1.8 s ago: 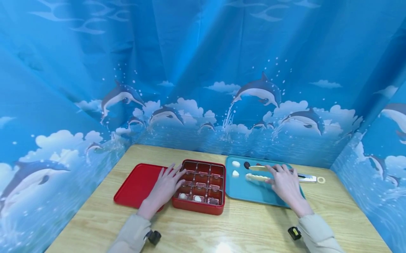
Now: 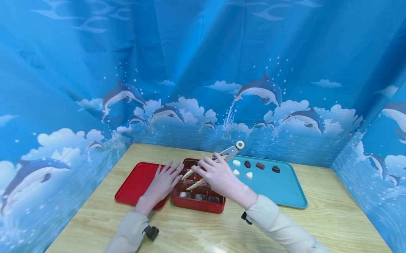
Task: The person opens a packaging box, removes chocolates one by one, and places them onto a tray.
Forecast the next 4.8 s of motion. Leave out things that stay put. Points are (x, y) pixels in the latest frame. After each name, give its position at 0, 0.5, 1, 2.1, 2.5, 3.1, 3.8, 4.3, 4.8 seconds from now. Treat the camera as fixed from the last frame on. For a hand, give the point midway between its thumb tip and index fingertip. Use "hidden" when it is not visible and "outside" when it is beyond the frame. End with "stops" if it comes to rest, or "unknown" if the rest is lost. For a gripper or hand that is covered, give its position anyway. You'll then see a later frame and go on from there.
metal tongs with cream tips: (213, 165) (197, 167) (189, 170) (217, 175) (237, 170) (288, 173) (302, 177) (300, 175) (294, 170)
white chocolate: (183, 195) (183, 195) hidden (184, 187) (202, 174) (249, 167) (265, 176) stops
right hand: (197, 174) (185, 178) (179, 181) (200, 179) (220, 171) (268, 169) (282, 175) (279, 172) (272, 168)

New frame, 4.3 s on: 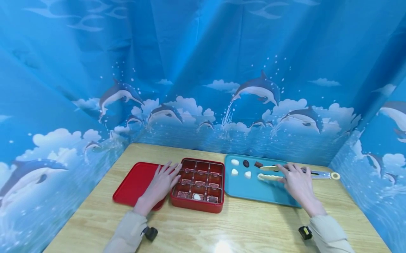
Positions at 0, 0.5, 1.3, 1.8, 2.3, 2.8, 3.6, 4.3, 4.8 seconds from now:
metal tongs with cream tips: (298, 174) (292, 169) (268, 166) (247, 164) (224, 166) (209, 168) (198, 171) (199, 173) (210, 169)
right hand: (278, 172) (270, 167) (248, 165) (227, 167) (208, 177) (199, 182) (192, 187) (192, 187) (199, 181)

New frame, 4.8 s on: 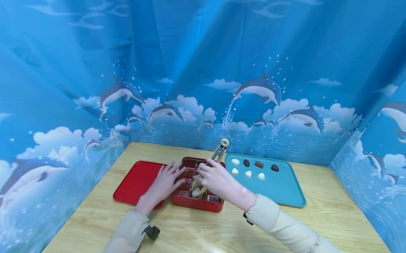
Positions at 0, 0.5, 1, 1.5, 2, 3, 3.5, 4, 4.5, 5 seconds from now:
metal tongs with cream tips: (211, 168) (231, 169) (266, 169) (306, 171) (317, 175) (317, 177) (305, 173) (278, 166) (255, 166) (236, 167)
white chocolate: (196, 193) (200, 185) (229, 171) (264, 164) (278, 174) (277, 178) stops
right hand: (200, 180) (215, 175) (247, 170) (285, 167) (295, 173) (292, 172) (279, 169) (257, 166) (234, 171) (221, 180)

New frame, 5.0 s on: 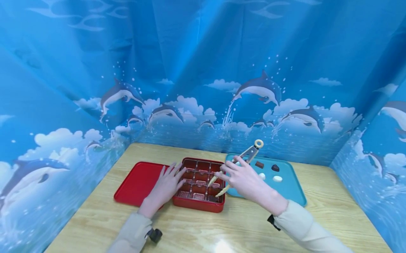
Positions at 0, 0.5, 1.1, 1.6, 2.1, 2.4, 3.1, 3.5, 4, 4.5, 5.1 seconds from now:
metal tongs with cream tips: (236, 167) (224, 170) (217, 174) (225, 175) (244, 164) (262, 160) (267, 173) (268, 176) (272, 180) (271, 184) (279, 186)
dark brown chocolate: (213, 199) (213, 199) (213, 198) (212, 197) (216, 181) (227, 170) (237, 181) stops
right hand: (221, 180) (214, 183) (211, 188) (215, 187) (226, 172) (239, 167) (249, 176) (250, 179) (253, 178) (254, 177) (264, 173)

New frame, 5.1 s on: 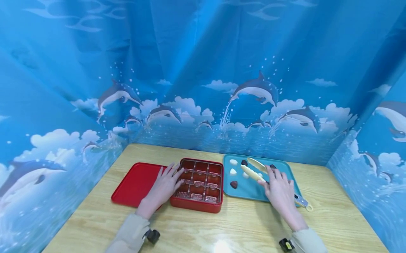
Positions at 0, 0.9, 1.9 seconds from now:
metal tongs with cream tips: (276, 186) (289, 203) hidden
right hand: (261, 173) (272, 190) unknown

